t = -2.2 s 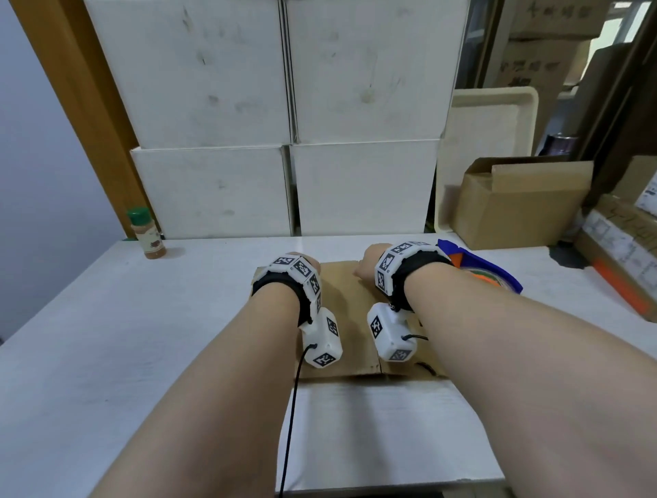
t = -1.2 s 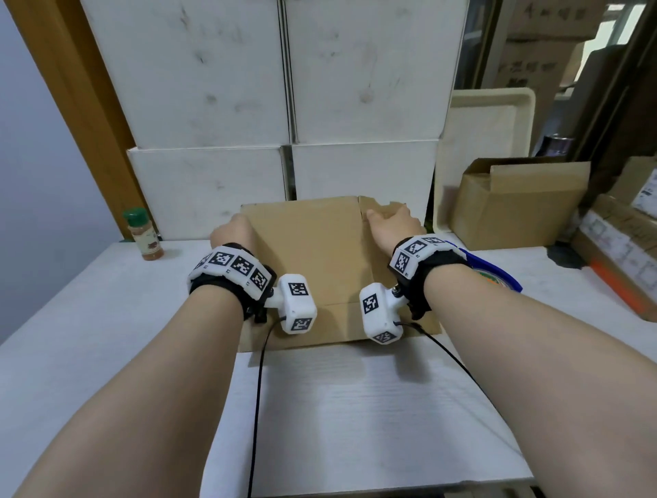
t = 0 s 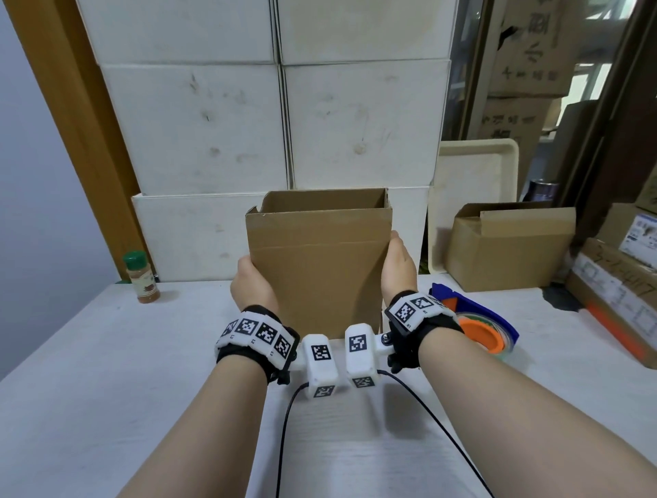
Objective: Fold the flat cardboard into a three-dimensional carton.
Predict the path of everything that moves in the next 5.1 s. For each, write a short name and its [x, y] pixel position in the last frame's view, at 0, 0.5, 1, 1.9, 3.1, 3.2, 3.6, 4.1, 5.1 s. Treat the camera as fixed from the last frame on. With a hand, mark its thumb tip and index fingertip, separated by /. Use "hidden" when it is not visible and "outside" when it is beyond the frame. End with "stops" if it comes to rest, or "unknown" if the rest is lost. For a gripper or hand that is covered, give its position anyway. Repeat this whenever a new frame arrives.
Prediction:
brown cardboard carton: [320, 265] [325, 264] [327, 264] [333, 261] [336, 258] [336, 258] [329, 259] [335, 260] [336, 261]
left hand: [250, 259]/[268, 266] [256, 278]/[274, 288] [259, 284]/[276, 293] [265, 285]/[279, 295] [267, 285]/[259, 311] [267, 286]/[261, 311] [260, 287]/[274, 282] [267, 266]/[277, 275] [265, 270]/[273, 279]
right hand: [396, 233]/[382, 234] [393, 253]/[373, 272] [393, 260]/[377, 276] [392, 273]/[375, 289] [397, 280]/[382, 289] [396, 280]/[381, 289] [394, 264]/[381, 271] [396, 260]/[379, 269] [401, 267]/[385, 279]

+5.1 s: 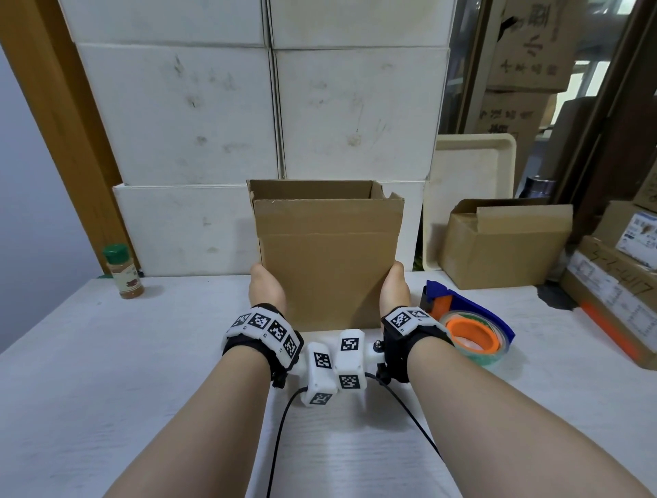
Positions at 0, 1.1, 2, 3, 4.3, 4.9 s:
brown cardboard carton: [327, 257] [324, 255] [325, 218] [334, 208] [334, 273] [332, 276]
left hand: [252, 265]/[262, 274] [252, 279]/[262, 284] [242, 233]/[255, 249] [231, 185]/[241, 207] [263, 212]/[275, 232] [277, 210]/[282, 222]
right hand: [395, 263]/[378, 275] [399, 260]/[385, 284] [411, 226]/[386, 252] [427, 180]/[414, 194] [405, 205]/[392, 221] [401, 203]/[404, 233]

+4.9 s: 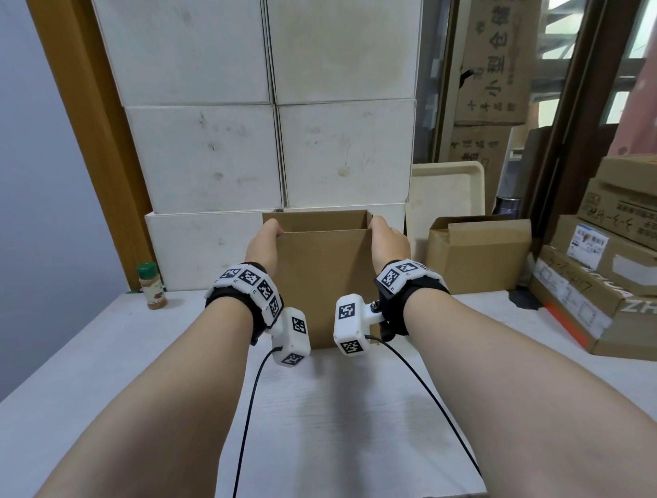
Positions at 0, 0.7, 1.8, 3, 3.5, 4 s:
left hand: [282, 229]/[286, 239] [287, 223]/[287, 240] [291, 233]/[278, 230] [294, 240]/[288, 243] [280, 248]/[280, 233] [292, 253]/[280, 244]
right hand: [376, 222]/[379, 245] [374, 222]/[380, 246] [362, 225]/[370, 254] [360, 236]/[367, 239] [369, 247]/[374, 247] [365, 246]/[370, 252]

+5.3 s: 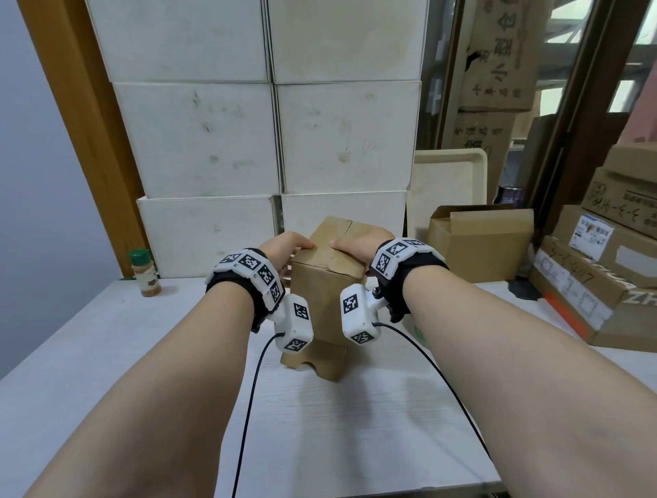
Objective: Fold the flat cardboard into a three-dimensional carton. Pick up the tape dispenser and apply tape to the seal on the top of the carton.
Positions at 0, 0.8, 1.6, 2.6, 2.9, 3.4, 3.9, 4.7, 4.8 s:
brown cardboard carton: [326, 293] [330, 292] [329, 298] [344, 310] [342, 310] [342, 312] [345, 313] stops
blue and orange tape dispenser: hidden hidden hidden hidden hidden [468, 308] [446, 308] [413, 307] [411, 299]
left hand: [312, 249]/[312, 257] [312, 237]/[319, 266] [311, 277]/[316, 297] [327, 249]/[336, 274] [341, 259]/[327, 253] [356, 263]/[348, 256] stops
right hand: [332, 240]/[349, 247] [324, 238]/[351, 242] [322, 244]/[342, 264] [330, 268]/[352, 283] [334, 264]/[352, 283] [362, 262]/[364, 271] [401, 273]/[400, 271] [423, 325]/[433, 326] [420, 303]/[429, 294]

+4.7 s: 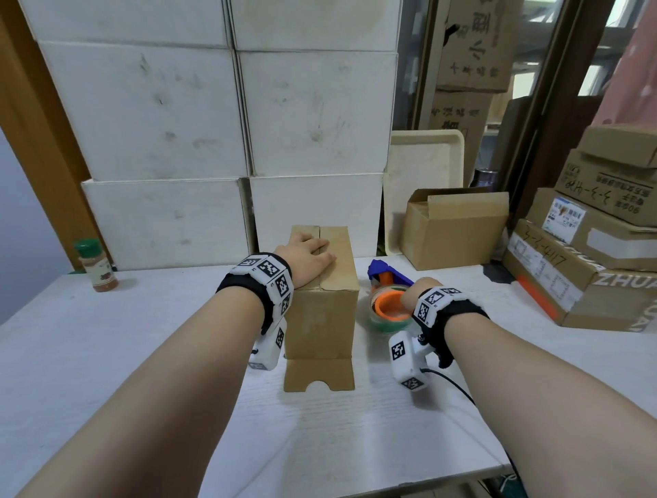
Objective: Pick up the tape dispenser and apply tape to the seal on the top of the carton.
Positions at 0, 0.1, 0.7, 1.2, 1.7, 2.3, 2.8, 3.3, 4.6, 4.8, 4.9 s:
blue and orange tape dispenser: [390, 295] [388, 286] [325, 207] [324, 215] [321, 215] [323, 216] [323, 215] [323, 215] [317, 216] stops
left hand: [333, 253]/[325, 241] [332, 254]/[325, 242] [336, 262]/[328, 248] [335, 261]/[330, 247] [291, 247]/[309, 239] [282, 234]/[291, 226] [283, 237]/[291, 228] [288, 240]/[295, 234] [283, 241]/[291, 238] [286, 241]/[292, 232] [288, 238]/[293, 230]
right hand: [400, 313]/[410, 313] [397, 290]/[406, 280] [360, 194]/[335, 173] [351, 201]/[325, 183] [349, 202]/[322, 188] [345, 203]/[321, 188] [346, 204]/[321, 189] [347, 203]/[321, 188] [340, 201]/[316, 194] stops

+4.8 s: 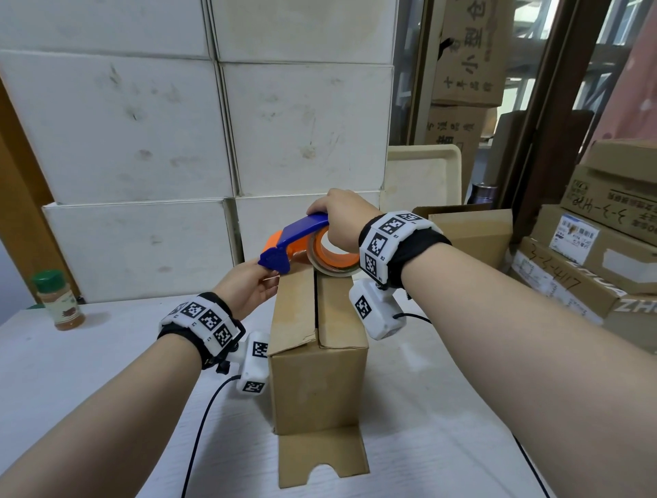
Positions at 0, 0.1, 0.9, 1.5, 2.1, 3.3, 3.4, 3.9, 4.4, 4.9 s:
left hand: [277, 269]/[283, 259] [278, 265]/[284, 257] [270, 264]/[279, 256] [265, 271]/[272, 257] [278, 279]/[283, 275] [274, 290]/[289, 287] [270, 289]/[290, 288] [318, 279]/[309, 275] [299, 280]/[303, 287] [300, 283]/[303, 291]

